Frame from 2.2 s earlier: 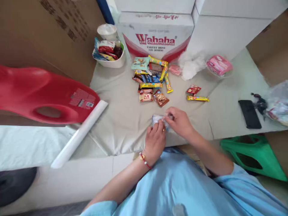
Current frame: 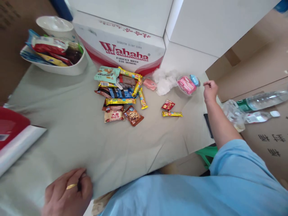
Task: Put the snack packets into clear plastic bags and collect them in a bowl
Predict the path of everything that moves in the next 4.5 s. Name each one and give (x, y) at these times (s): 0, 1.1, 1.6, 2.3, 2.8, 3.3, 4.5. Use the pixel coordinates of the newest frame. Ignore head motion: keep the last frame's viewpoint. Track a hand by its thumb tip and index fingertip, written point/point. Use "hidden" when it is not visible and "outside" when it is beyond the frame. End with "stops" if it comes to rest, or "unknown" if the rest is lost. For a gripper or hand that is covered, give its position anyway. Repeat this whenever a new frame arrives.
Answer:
light blue snack packet: (195, 80) (217, 75) (215, 68) stops
clear bowl with pink snack packets: (186, 86) (209, 78) (209, 71) stops
clear plastic bag: (163, 87) (163, 87) (163, 87) (161, 90) (169, 91) (156, 106) (134, 119)
right hand: (205, 86)/(200, 85) (206, 86)/(208, 85) (205, 79)/(207, 74) (160, 93)/(161, 91) (170, 98)/(172, 95) (158, 111)/(162, 107) (134, 126)/(135, 124)

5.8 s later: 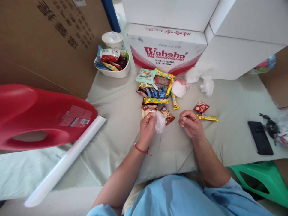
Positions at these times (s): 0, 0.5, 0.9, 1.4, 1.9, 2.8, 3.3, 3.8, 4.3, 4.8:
clear plastic bag: (160, 122) (171, 124) (177, 129) (168, 121) (169, 124) (179, 126) (168, 119) (178, 115) (184, 125) (169, 131)
left hand: (156, 114)/(156, 123) (158, 115)/(158, 125) (170, 122)/(168, 122) (153, 113)/(154, 118) (164, 117)/(161, 120) (152, 109)/(152, 115) (157, 111)/(158, 115) (162, 115)/(159, 117) (166, 120)/(165, 121) (155, 114)/(153, 119)
right hand: (182, 118)/(182, 116) (183, 121)/(182, 118) (182, 121)/(182, 120) (174, 118)/(174, 115) (179, 117)/(176, 113) (209, 130)/(208, 128) (169, 133)/(169, 124) (174, 126)/(170, 126) (165, 122)/(167, 118) (174, 140)/(173, 141)

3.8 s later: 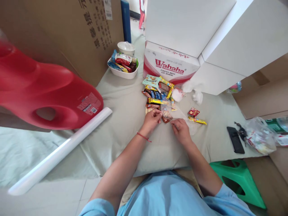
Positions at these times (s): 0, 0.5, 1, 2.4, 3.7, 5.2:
clear plastic bag: (176, 114) (183, 121) (172, 124) (170, 143) (166, 144) (166, 144)
dark brown snack packet with white ends: (164, 87) (164, 87) (164, 87) (164, 87) (164, 87) (180, 88)
left hand: (165, 113)/(161, 114) (169, 115)/(166, 118) (161, 110)/(157, 114) (146, 128)/(147, 135) (150, 144)/(150, 132) (148, 145)/(149, 133)
right hand: (172, 124)/(169, 124) (168, 118)/(168, 115) (177, 128)/(174, 132) (191, 129)/(192, 130) (188, 118)/(184, 114) (183, 88)/(183, 89)

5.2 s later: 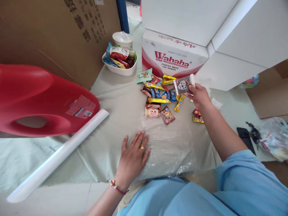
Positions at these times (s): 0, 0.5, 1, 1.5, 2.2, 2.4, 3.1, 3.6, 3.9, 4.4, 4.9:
dark brown snack packet with white ends: (184, 85) (170, 143) (166, 145) (169, 146) (169, 146) (169, 146) hidden hidden hidden hidden hidden
mint green snack packet: (144, 76) (144, 76) (144, 76) (144, 76) (169, 136) (168, 134) (164, 140) (164, 142) (165, 142) (168, 141) (171, 136)
right hand: (187, 85)/(187, 86) (177, 140)/(172, 141) (166, 156)/(157, 146) (152, 79)/(148, 72) (174, 133)/(174, 133) (168, 141)/(167, 128) (167, 154)/(164, 137) (169, 150)/(163, 135) (170, 148)/(164, 134) (174, 148)/(167, 134) (175, 145)/(169, 127)

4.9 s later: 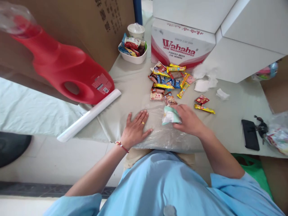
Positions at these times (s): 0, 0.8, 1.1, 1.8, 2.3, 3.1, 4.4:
clear plastic bag: (169, 127) (165, 126) (165, 120) (161, 119) (162, 119) (162, 119) (169, 120)
mint green snack packet: (171, 116) (166, 121) (166, 121) (165, 119) (165, 122) (164, 120) (168, 121)
left hand: (152, 129)/(150, 113) (141, 146)/(147, 137) (142, 120)/(141, 123) (150, 118)/(145, 108) (152, 111)/(150, 113) (152, 121)/(156, 118) (163, 121)/(165, 115)
right hand: (174, 123)/(169, 107) (182, 148)/(176, 146) (187, 125)/(183, 125) (165, 117)/(164, 109) (163, 117)/(161, 112) (165, 113)/(163, 114) (168, 105)/(167, 107)

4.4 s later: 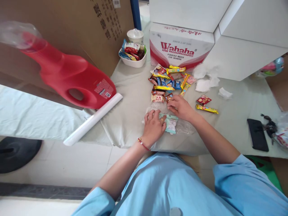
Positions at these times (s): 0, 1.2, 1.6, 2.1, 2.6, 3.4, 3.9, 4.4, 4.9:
clear plastic bag: (170, 121) (173, 127) (173, 125) (171, 127) (163, 121) (168, 130) (240, 103) (230, 84) (231, 84)
dark brown snack packet with white ends: hidden hidden hidden hidden hidden (168, 130) (240, 103) (230, 83) (231, 83)
mint green snack packet: (169, 123) (165, 124) (167, 123) (166, 124) (163, 120) (166, 122) (243, 96) (236, 92) (231, 88)
left hand: (164, 123)/(166, 117) (154, 123)/(153, 125) (173, 135)/(172, 127) (170, 137)/(171, 127) (159, 142)/(164, 141) (171, 127)/(168, 125) (153, 122)/(151, 122) (143, 126)/(142, 125) (144, 76)/(141, 73)
right hand: (168, 107)/(167, 108) (163, 132)/(155, 127) (177, 140)/(172, 135) (182, 126)/(184, 129) (155, 124)/(160, 119) (175, 127)/(168, 124) (244, 102)/(243, 97) (233, 80)/(231, 81) (219, 104)/(217, 102)

